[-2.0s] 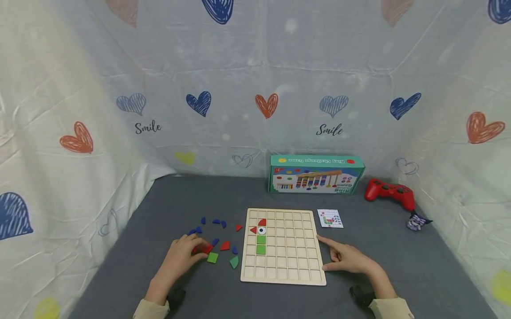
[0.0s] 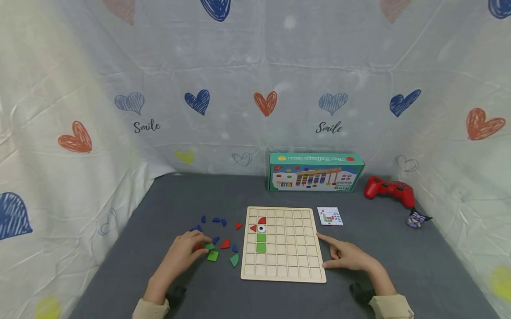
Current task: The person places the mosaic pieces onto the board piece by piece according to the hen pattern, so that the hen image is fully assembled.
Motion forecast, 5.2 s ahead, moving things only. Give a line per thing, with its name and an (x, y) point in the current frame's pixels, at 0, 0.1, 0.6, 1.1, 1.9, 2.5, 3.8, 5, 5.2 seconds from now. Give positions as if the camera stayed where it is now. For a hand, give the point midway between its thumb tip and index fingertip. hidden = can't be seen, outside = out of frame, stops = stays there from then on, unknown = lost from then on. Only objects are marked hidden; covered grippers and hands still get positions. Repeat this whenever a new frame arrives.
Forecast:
dark green quarter-circle tile: (210, 246) (213, 246) (227, 248) (239, 252) (255, 253) (257, 251) (259, 255) stops
left hand: (209, 249) (212, 248) (226, 250) (238, 253) (255, 253) (255, 252) (257, 256) stops

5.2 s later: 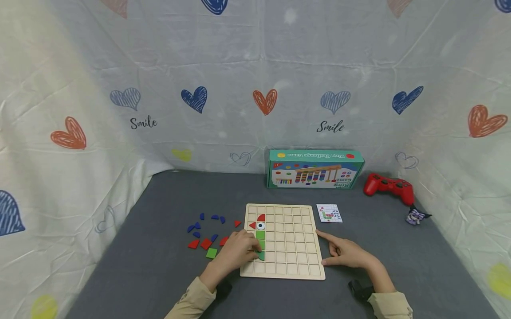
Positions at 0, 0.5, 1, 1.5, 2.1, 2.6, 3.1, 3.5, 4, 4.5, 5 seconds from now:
light green square tile: (212, 253) (212, 253) (212, 253) (212, 253) (212, 253) (213, 257) (222, 253) (236, 252) (249, 254) (259, 256) (266, 256)
left hand: (258, 255) (251, 251) (237, 249) (222, 250) (212, 257) (213, 260) (222, 257) (236, 255) (250, 257) (260, 259) (267, 258)

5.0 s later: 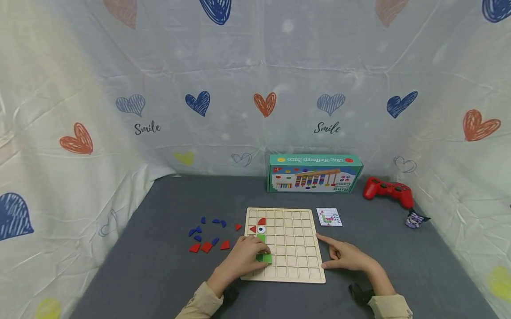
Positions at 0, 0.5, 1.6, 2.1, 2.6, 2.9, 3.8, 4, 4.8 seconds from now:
dark green quarter-circle tile: hidden hidden hidden hidden (234, 260) (234, 260) (248, 256) (251, 257) (269, 257)
left hand: (268, 261) (272, 261) (253, 260) (241, 261) (235, 263) (234, 264) (249, 259) (253, 260) (271, 261)

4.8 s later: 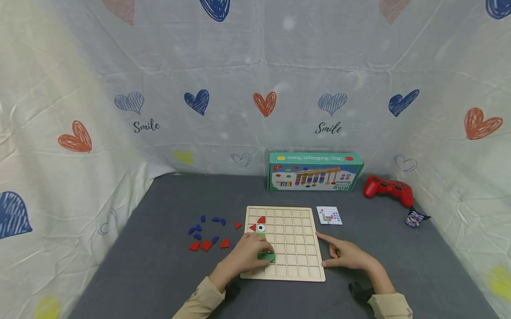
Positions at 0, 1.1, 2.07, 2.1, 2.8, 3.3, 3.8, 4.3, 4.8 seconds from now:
dark green quarter-circle tile: (269, 256) (280, 257) stops
left hand: (270, 260) (280, 262) (267, 258) (267, 258) (244, 252) (224, 251) (208, 252) (201, 250) (192, 251)

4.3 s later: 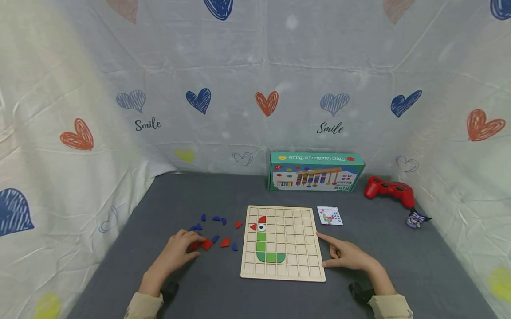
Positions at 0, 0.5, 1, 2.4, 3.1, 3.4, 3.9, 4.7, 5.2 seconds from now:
red quarter-circle tile: (194, 246) (192, 249) (193, 252) (219, 247) (233, 246) (238, 246) (248, 247) (259, 248) (266, 248)
left hand: (201, 249) (193, 250) (192, 254) (219, 250) (233, 248) (238, 248) (248, 249) (260, 249) (266, 250)

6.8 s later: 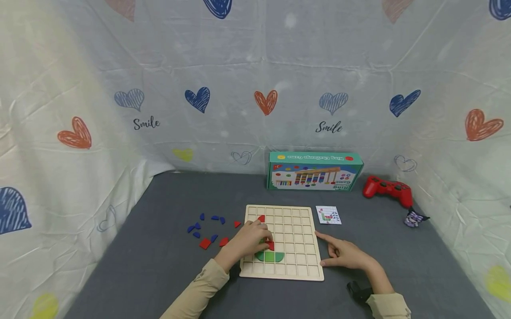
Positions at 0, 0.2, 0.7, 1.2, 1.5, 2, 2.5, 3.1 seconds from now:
left hand: (269, 246) (269, 246) (260, 245) (246, 244) (236, 244) (218, 244) (207, 246) (206, 249)

